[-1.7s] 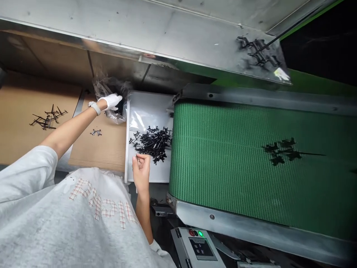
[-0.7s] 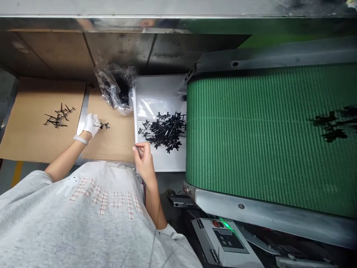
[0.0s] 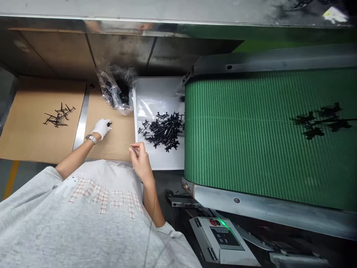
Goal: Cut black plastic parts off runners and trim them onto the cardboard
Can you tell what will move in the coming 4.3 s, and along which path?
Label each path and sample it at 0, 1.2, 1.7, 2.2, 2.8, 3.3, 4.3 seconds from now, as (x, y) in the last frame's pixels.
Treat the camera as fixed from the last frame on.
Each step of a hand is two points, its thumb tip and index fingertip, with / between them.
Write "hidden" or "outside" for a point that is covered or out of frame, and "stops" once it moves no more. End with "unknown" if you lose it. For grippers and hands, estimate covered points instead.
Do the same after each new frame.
slim metal trimming knife: (136, 152) (136, 161) (132, 173) (132, 178) (130, 178) (130, 178) (128, 176)
small black plastic part: (109, 124) (130, 156) (131, 160) (131, 164) stops
left hand: (113, 125)/(111, 122) (131, 161)/(116, 162) unknown
right hand: (130, 148)/(131, 147) (126, 160)/(135, 156) (116, 178)/(129, 166) (120, 181)/(126, 176) (118, 181)/(125, 177) (122, 184)/(128, 176) (118, 183)/(125, 173)

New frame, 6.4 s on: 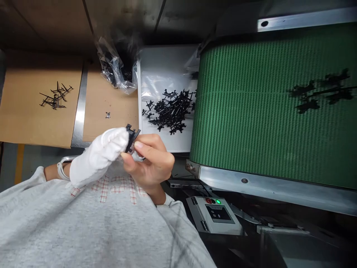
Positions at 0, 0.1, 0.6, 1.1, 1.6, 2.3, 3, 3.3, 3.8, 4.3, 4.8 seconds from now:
slim metal trimming knife: (136, 147) (138, 142) (160, 143) (153, 137) (142, 140) (130, 152) (127, 161) (126, 163) (127, 162) (131, 151) (132, 149)
small black plastic part: (108, 115) (108, 115) (108, 115) (108, 115) (93, 107) (119, 146) (124, 151) (123, 152) (122, 150) (126, 150) (130, 153)
left hand: (126, 141)/(129, 139) (127, 131)/(124, 141) (133, 66)/(126, 67) (113, 117)/(111, 111) (114, 118)/(112, 116) (125, 126)/(121, 132) (128, 128)/(118, 139) (126, 128)/(116, 139) (124, 126)/(115, 138) (129, 129)/(119, 138) (136, 131)/(123, 139)
right hand: (122, 154)/(126, 147) (127, 153)/(138, 143) (149, 137)/(157, 138) (142, 132)/(150, 133) (132, 134)/(139, 134) (111, 154)/(120, 146) (109, 159)/(115, 157) (107, 161)/(113, 158) (105, 165)/(119, 160) (121, 152)/(134, 148) (127, 150)/(137, 146)

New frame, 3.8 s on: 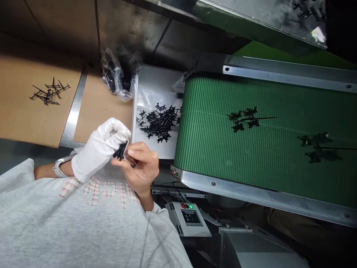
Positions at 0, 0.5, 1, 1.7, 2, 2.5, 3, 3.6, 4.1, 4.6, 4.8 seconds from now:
slim metal trimming knife: (133, 159) (135, 150) (136, 149) (140, 155) (138, 159) (135, 159) (129, 157) (128, 157) stops
small black plastic part: (120, 150) (128, 149) (130, 151) (128, 149) (125, 149) (122, 149) (123, 151) (124, 150) stops
left hand: (135, 127)/(121, 137) (141, 130)/(125, 138) (146, 132)/(129, 139) (144, 130)/(129, 138) (143, 130)/(133, 138) (137, 125)/(130, 137) (140, 127)/(131, 138) (140, 125)/(131, 135) (147, 128)/(133, 135) stops
right hand: (111, 161)/(126, 157) (128, 150)/(138, 148) (132, 149)/(140, 147) (134, 146)/(143, 146) (136, 152)/(141, 149) (130, 161)/(133, 151) (132, 157)/(124, 160) (131, 158)/(122, 159) (132, 158)/(122, 156) stops

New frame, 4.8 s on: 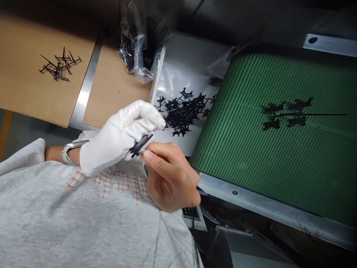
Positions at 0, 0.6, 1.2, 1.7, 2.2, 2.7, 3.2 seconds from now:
slim metal trimming knife: (143, 152) (147, 150) (154, 145) hidden hidden hidden hidden
small black plastic part: (141, 144) (144, 146) (114, 102) hidden hidden hidden hidden
bunch of bare black runners: (60, 65) (60, 65) (60, 65) (52, 58) (25, 46) outside (15, 49)
left hand: (182, 118)/(152, 127) (183, 118)/(154, 129) (112, 88)/(116, 93) (73, 68)/(67, 62) (57, 67)/(52, 57) (33, 79)/(32, 79) (65, 78)/(65, 73)
right hand: (149, 157)/(139, 155) (151, 156)/(143, 152) (153, 147)/(154, 144) (154, 137)/(151, 137) (128, 134)/(127, 133) (80, 95)/(84, 95) (98, 47)/(104, 43)

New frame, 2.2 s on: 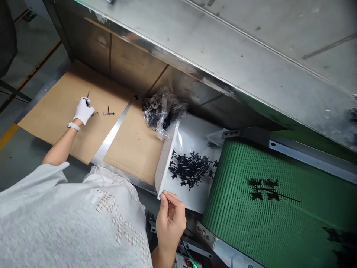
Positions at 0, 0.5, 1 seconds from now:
bunch of bare black runners: (88, 105) (76, 118) (89, 112)
left hand: (93, 109)/(92, 101) (74, 118)/(73, 117) (96, 117)/(96, 114)
right hand: (161, 196)/(160, 195) (109, 137)/(110, 137) (127, 101)/(132, 99)

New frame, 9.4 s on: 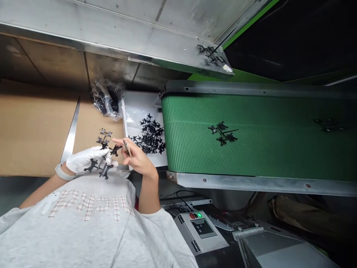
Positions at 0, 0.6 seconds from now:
slim metal trimming knife: (128, 148) (121, 156)
black runner with four parts: (102, 162) (93, 172)
left hand: (110, 151)/(106, 156) (103, 159)/(95, 166)
right hand: (121, 160)/(109, 142) (121, 162)/(113, 155)

